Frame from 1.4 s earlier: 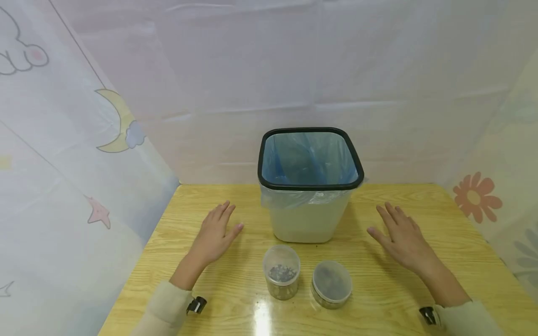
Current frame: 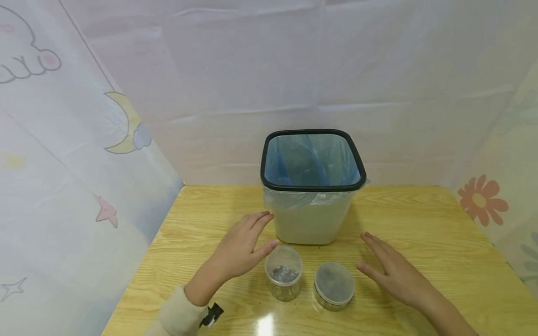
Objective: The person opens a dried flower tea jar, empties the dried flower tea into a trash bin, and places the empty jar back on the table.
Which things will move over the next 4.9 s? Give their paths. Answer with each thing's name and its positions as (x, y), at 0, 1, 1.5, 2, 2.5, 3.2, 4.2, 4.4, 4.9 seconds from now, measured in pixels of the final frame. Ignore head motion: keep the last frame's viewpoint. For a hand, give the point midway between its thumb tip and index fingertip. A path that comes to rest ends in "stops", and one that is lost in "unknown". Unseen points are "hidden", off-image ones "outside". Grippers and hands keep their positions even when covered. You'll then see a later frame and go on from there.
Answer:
left hand: (281, 229) (312, 251) (330, 264) (347, 279) (356, 289) (357, 297) (355, 292) (356, 291) (356, 286)
right hand: (365, 249) (357, 272) (355, 284) (351, 287) (347, 289) (342, 286) (346, 284) stops

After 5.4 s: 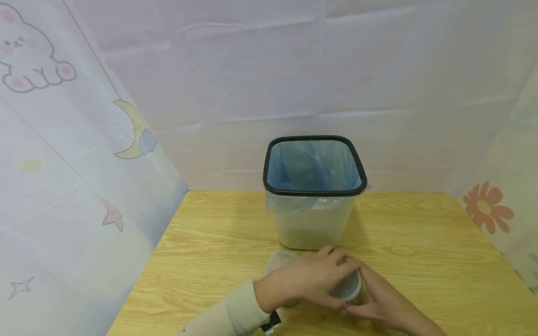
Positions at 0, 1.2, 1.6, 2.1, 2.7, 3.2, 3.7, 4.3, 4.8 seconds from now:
left hand: (361, 289) (359, 282) (358, 279) (356, 274) (357, 274) (357, 279) (356, 283) (356, 278) (357, 274)
right hand: (346, 282) (344, 275) (344, 274) stops

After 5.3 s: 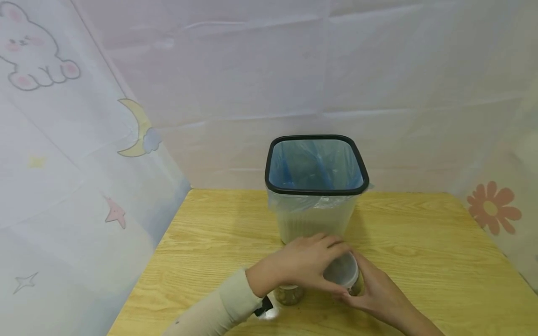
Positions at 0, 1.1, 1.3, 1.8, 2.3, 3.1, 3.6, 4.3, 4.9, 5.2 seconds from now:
left hand: (358, 273) (357, 277) (358, 276) (360, 274) (355, 275) (357, 281) (358, 276) (359, 275) (358, 286) (358, 285)

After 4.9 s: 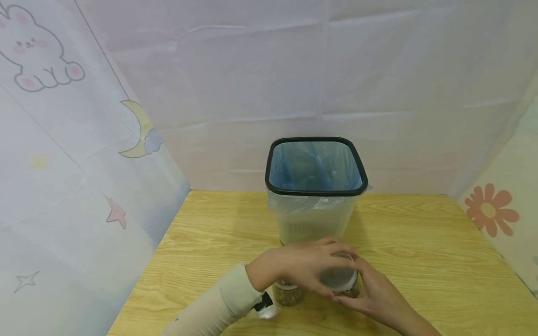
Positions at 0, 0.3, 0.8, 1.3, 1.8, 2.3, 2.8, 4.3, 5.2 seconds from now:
left hand: (356, 286) (356, 284) (359, 278) (359, 274) (350, 279) (353, 282) (355, 276) (349, 282) (352, 276)

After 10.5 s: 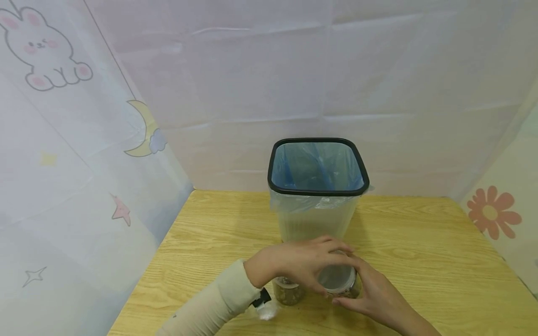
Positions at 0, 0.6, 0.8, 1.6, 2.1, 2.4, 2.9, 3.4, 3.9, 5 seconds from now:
clear jar of dried flower tea: (341, 282) (342, 282) (341, 281) (343, 280) (343, 279) (343, 279) (343, 277) (342, 275) (342, 273) (350, 265)
translucent round jar lid: (336, 273) (337, 274) (337, 272) (337, 269) (334, 266) (333, 265) (327, 260) (316, 255) (303, 252) (266, 248)
left hand: (351, 283) (354, 278) (355, 276) (354, 271) (352, 269) (352, 267) (345, 263) (335, 258) (322, 254) (282, 247)
right hand: (342, 279) (341, 276) (341, 275) (341, 273) (342, 274) (342, 274) (342, 274) (343, 272) (346, 271) (355, 263)

